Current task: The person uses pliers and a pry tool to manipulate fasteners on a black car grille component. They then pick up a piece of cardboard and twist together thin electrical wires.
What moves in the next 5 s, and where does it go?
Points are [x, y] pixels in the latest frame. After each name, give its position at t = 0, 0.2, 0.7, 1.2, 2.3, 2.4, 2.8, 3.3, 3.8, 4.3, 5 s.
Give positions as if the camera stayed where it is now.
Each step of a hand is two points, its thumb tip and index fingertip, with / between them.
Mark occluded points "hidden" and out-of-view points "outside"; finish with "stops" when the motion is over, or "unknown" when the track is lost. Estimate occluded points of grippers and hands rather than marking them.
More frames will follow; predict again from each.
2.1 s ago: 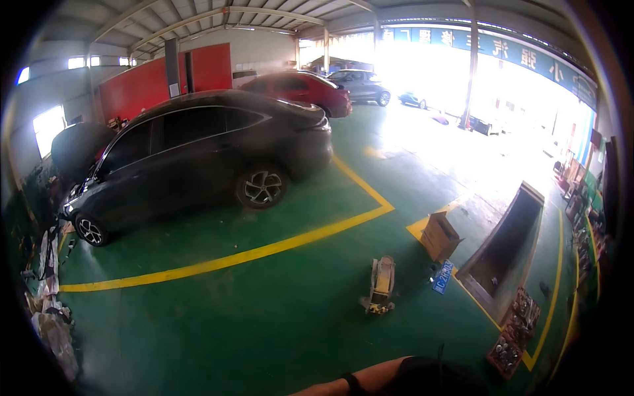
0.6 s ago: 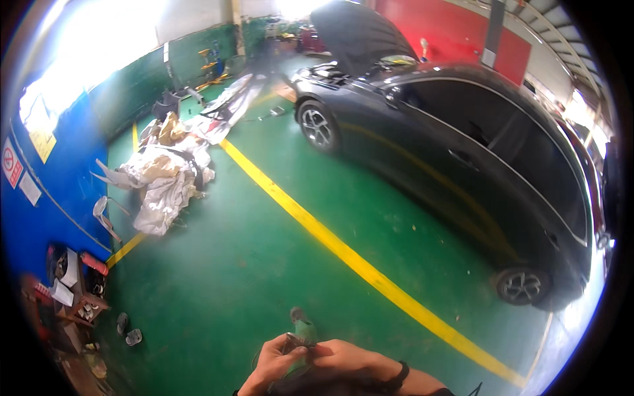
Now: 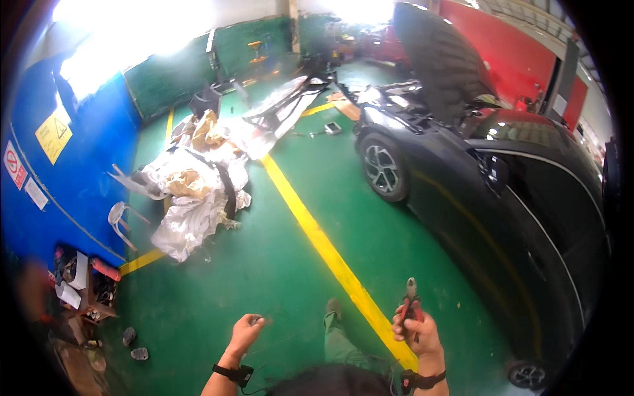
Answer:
red-handled cutting pliers: [411, 302] [402, 229] [351, 130] [349, 96] [337, 58] [338, 59] [339, 48] [348, 52] [358, 58] [370, 50] [384, 56]
flat metal pry tool: [258, 321] [253, 309] [246, 286] hidden [267, 95] [272, 90] [285, 77] [299, 64] [310, 54] [342, 51] [380, 53]
left hand: [261, 323]/[258, 323] [246, 343]/[246, 345] [253, 282]/[257, 287] [253, 166]/[249, 170] [266, 96]/[267, 97] [266, 104]/[265, 106] [273, 102]/[274, 103] [288, 77]/[288, 78] [310, 55]/[309, 56] [342, 52]/[341, 52] [380, 53]/[379, 53]
right hand: [406, 325]/[399, 311] [402, 241]/[395, 237] [351, 135]/[349, 136] [347, 99]/[346, 99] [335, 59]/[335, 60] [336, 59]/[336, 60] [337, 49]/[337, 50] [348, 52]/[350, 52] [358, 57]/[360, 57] [368, 50]/[369, 51] [381, 55]/[382, 56]

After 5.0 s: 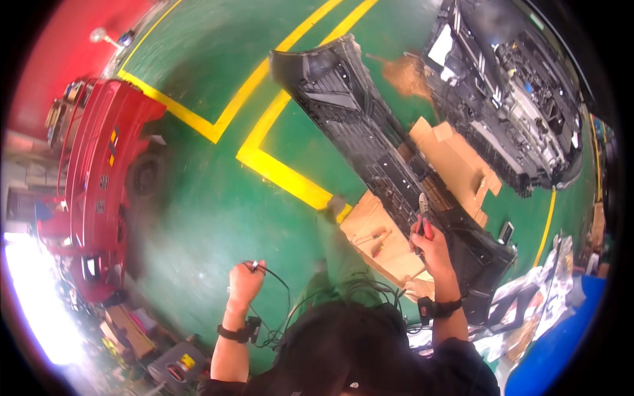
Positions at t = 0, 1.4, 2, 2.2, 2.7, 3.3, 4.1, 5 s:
red-handled cutting pliers: [423, 219] [348, 184] [342, 177] [343, 174] [356, 184] [353, 182] [364, 179] [362, 177]
flat metal pry tool: [254, 266] [342, 177] [337, 167] [338, 164] [346, 179] stops
left hand: [260, 265]/[258, 271] [349, 179]/[348, 183] [342, 172]/[341, 174] [343, 169]/[341, 170] [353, 181]/[352, 186] [351, 179]/[349, 184] [350, 186]/[349, 190] [346, 185]/[347, 187]
right hand: [415, 236]/[414, 230] [345, 190]/[341, 189] [343, 181]/[335, 178] [344, 178]/[336, 173] [354, 189]/[350, 186] [353, 187]/[347, 186] [366, 183]/[368, 183] [367, 180]/[368, 184]

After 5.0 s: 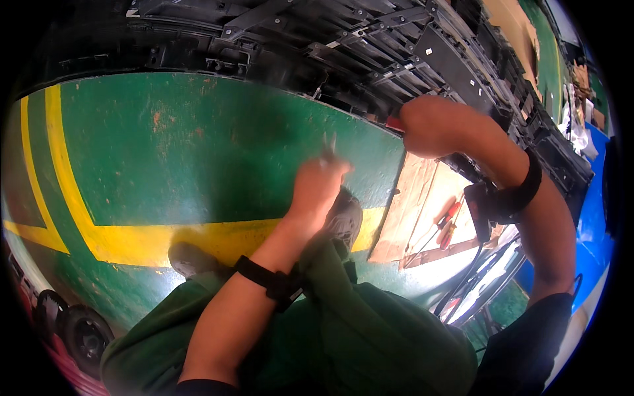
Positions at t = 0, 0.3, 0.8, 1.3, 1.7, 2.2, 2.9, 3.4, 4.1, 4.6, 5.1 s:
red-handled cutting pliers: [391, 123] [379, 120] [381, 120] [385, 127] [386, 126] [383, 126] [389, 122] [389, 120] [385, 126] [378, 132] [367, 125]
flat metal pry tool: [327, 155] [323, 142] [307, 121] [306, 119] [307, 128] [312, 132] [308, 126] [299, 127] [304, 129] [327, 129] [346, 139]
left hand: [346, 166]/[348, 170] [343, 156]/[344, 160] [329, 133]/[335, 138] [327, 131]/[332, 136] [328, 140]/[330, 144] [326, 143]/[323, 149] [328, 139]/[323, 144] [318, 136]/[317, 141] [322, 139]/[320, 143] [345, 142]/[344, 145] [366, 146]/[373, 153]
right hand: [422, 138]/[421, 140] [414, 140]/[410, 139] [409, 143]/[411, 142] [410, 150]/[410, 148] [406, 143]/[414, 154] [406, 148]/[403, 146] [416, 143]/[416, 150] [425, 144]/[420, 148] [410, 145]/[412, 148] [388, 155]/[397, 158] [368, 168]/[364, 163]

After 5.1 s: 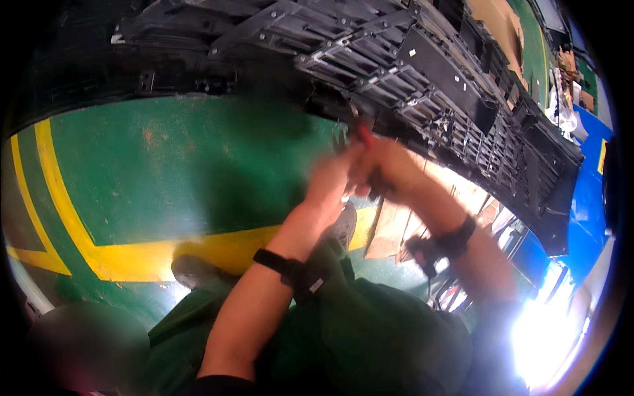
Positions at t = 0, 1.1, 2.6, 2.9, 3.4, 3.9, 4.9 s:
red-handled cutting pliers: [361, 131] [361, 183] [381, 179] [380, 178] [381, 177] [378, 174] hidden
flat metal pry tool: [340, 145] [351, 145] [389, 156] [388, 155] [389, 154] [385, 152] [393, 148]
left hand: [360, 150]/[366, 156] [347, 159]/[353, 164] [379, 148]/[379, 153] [377, 148]/[377, 153] [379, 146]/[379, 151] [375, 139]/[377, 148] [383, 143]/[388, 154]
right hand: [363, 172]/[358, 167] [364, 205]/[360, 184] [400, 174]/[384, 184] [399, 173]/[384, 182] [402, 170]/[384, 181] [393, 166]/[384, 174] [407, 157]/[394, 166]

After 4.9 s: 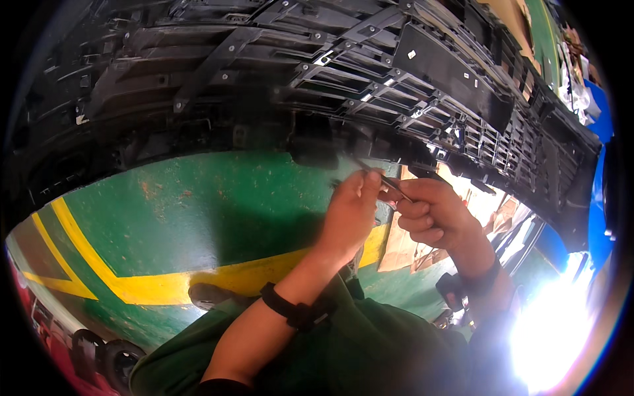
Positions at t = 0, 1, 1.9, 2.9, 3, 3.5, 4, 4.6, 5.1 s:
red-handled cutting pliers: hidden hidden [353, 209] [350, 215] [344, 214] [340, 185] [344, 176] [344, 180] [350, 181]
flat metal pry tool: [385, 182] [385, 198] [225, 216] [235, 212] [261, 197] stops
left hand: [377, 172]/[386, 177] [378, 185]/[390, 185] [276, 187]/[267, 188] [298, 201]/[283, 175] [320, 212]/[307, 186] [329, 200]/[321, 190] [318, 202]/[306, 199] [318, 200]/[301, 208] [325, 197]/[300, 216]
right hand: [406, 184]/[391, 195] [402, 201]/[400, 229] [368, 228]/[371, 195] [341, 249]/[337, 227] [335, 246]/[346, 224] [343, 225]/[327, 223] [359, 200]/[334, 209] [340, 190]/[309, 195] [341, 189]/[359, 218]

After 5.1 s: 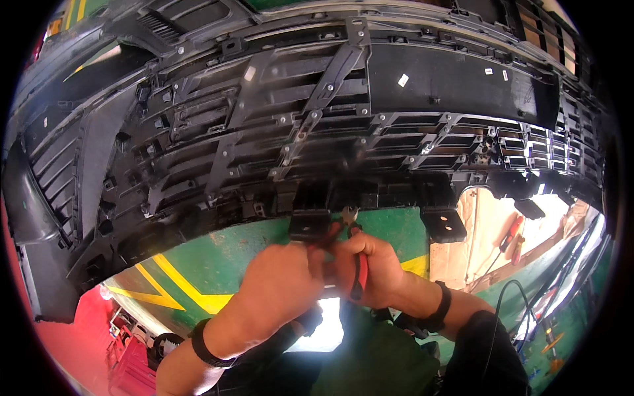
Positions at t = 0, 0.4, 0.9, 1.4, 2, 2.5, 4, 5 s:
red-handled cutting pliers: [350, 238] [372, 247] [390, 203] [383, 202] [377, 205] [389, 237] [389, 201] [388, 198]
left hand: [321, 256]/[307, 268] [334, 262]/[318, 274] [357, 266]/[352, 267] [347, 274]/[345, 274] [344, 275]/[343, 275] [381, 232]/[399, 238] [391, 188]/[410, 202] [388, 192]/[413, 204]
right hand: [345, 244]/[352, 272] [366, 267]/[350, 260] [418, 220]/[420, 203] [415, 216]/[426, 206] [403, 222]/[414, 210] [385, 274]/[406, 265] [419, 217]/[422, 205] [416, 222]/[408, 197]

